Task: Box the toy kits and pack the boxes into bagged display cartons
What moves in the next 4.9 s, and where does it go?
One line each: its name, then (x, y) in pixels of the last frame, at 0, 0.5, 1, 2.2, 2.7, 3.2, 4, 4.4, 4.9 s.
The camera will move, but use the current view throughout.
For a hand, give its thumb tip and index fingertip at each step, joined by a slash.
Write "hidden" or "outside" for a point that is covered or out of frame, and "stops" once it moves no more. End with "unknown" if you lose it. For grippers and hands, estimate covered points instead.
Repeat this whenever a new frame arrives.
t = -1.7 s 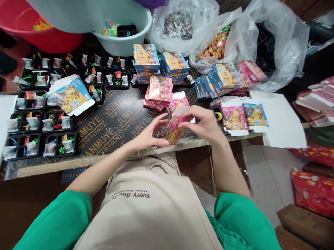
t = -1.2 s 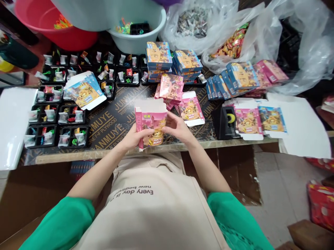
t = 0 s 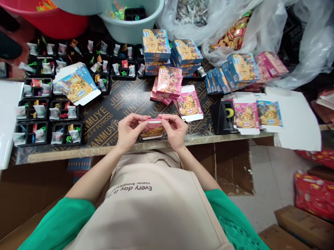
pink toy box: (153, 128) (158, 132) (158, 127) (160, 124) (155, 125) (147, 113) (117, 127) (127, 126) (141, 131)
black tray of toys: (66, 134) (66, 134) (66, 134) (66, 134) (66, 134) (61, 132) (101, 115) (157, 116) (160, 130)
left hand: (149, 121)/(146, 119) (155, 134)/(152, 133) (150, 127)/(168, 123) (152, 126)/(161, 122) (152, 132)/(160, 131) (155, 120)/(152, 106) (132, 131)/(134, 121) (126, 135)/(130, 111) (146, 141)/(149, 118)
right hand: (162, 119)/(161, 118) (176, 134)/(179, 124) (230, 130)/(230, 129) (167, 127)/(159, 128) (171, 126)/(169, 134) (74, 140)/(61, 123) (114, 128)/(90, 97) (159, 128)/(154, 102) (158, 140)/(146, 118)

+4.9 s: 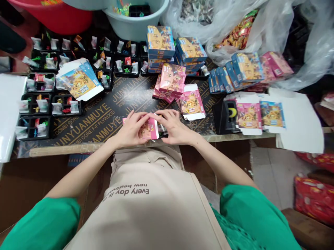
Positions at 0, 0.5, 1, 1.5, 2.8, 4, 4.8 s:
pink toy box: (143, 128) (146, 122) (159, 126) (158, 128) (165, 123) (170, 122) (181, 82)
left hand: (148, 139)/(152, 116) (155, 133)/(156, 108) (151, 117)/(154, 121) (148, 121)/(149, 121) (158, 124)/(179, 121) (161, 124)/(168, 118) (179, 91)/(185, 92)
right hand: (160, 137)/(148, 115) (162, 118)/(157, 116) (161, 113)/(166, 112) (170, 117)/(168, 118) (239, 131)/(239, 129) (174, 130)/(167, 125) (183, 106)/(187, 91)

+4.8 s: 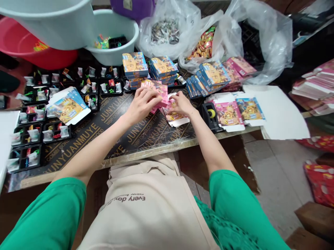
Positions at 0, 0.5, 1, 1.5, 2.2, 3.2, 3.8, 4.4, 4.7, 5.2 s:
pink toy box: (175, 111) (170, 128) (131, 132) (138, 136) (137, 139) (138, 142) (133, 128) (134, 135) stops
left hand: (154, 103)/(161, 103) (162, 145)/(160, 117) (128, 137)/(134, 131) (125, 125)/(128, 128) (131, 131)/(128, 128) (131, 144)/(131, 143) (134, 124)/(131, 115) (132, 136)/(136, 131) (130, 136)/(134, 129) (130, 136)/(135, 131)
right hand: (166, 113)/(168, 100) (167, 128)/(176, 123) (140, 139)/(135, 126) (149, 124)/(141, 127) (142, 126)/(143, 125) (144, 145)/(142, 141) (214, 129)/(215, 128) (218, 135)/(219, 137) (169, 137)/(165, 134) (139, 135)/(133, 137)

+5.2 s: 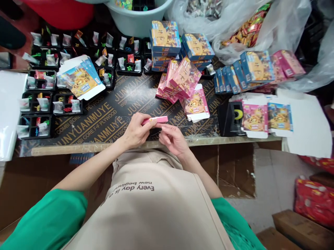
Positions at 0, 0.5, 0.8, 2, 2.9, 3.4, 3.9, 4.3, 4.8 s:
pink toy box: (155, 123) (143, 118) (134, 113) (129, 124) (147, 121) (146, 122) (146, 121) (149, 124) (166, 128)
black tray of toys: (129, 65) (129, 65) (129, 62) (151, 123) (165, 115) (165, 118) (164, 116) (166, 119) (172, 120)
left hand: (149, 125)/(157, 121) (133, 128)/(145, 129) (129, 119)/(135, 115) (143, 135)/(140, 110) (158, 129)/(159, 105) (157, 130)/(158, 108) (158, 129)/(158, 105) (159, 132)/(162, 109) (161, 123)/(168, 117)
right hand: (161, 126)/(154, 127) (143, 86)/(146, 85) (122, 73)/(126, 51) (150, 131)/(137, 107) (168, 115)/(168, 107) (160, 118)/(163, 111) (161, 124)/(163, 104) (156, 122)/(159, 109) (187, 103)/(174, 99)

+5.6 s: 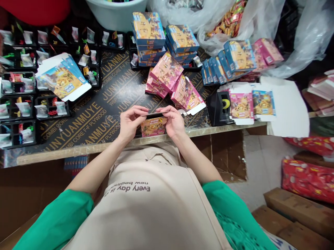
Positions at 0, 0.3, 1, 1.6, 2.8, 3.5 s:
pink toy box: (153, 125) (152, 124) (161, 125) (165, 121) (169, 118) (181, 76)
left hand: (146, 114)/(146, 114) (149, 119)/(147, 117) (156, 119)/(156, 119) (158, 125)/(174, 120) (159, 120)/(168, 117) (174, 77)/(163, 54)
right hand: (163, 113)/(163, 112) (159, 115)/(159, 111) (170, 123)/(169, 117) (227, 120)/(229, 120) (174, 119)/(164, 119) (192, 88)/(196, 70)

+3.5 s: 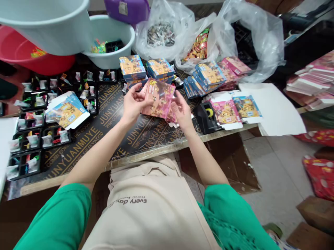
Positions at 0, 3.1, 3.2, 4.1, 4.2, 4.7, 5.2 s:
pink toy box: (172, 111) hidden hidden (136, 93) stops
pink toy box: (158, 99) (111, 92) stops
pink toy box: hidden (173, 110) (170, 110) (132, 136) (130, 138) (136, 135) (137, 140)
stack of pink toy boxes: (149, 103) hidden hidden (136, 97) stops
right hand: (168, 106)/(172, 91) (155, 91)/(156, 82) (159, 106)/(168, 90) (139, 133)/(137, 126) (138, 129)/(139, 130) (140, 135)/(142, 132) (148, 124)/(146, 125)

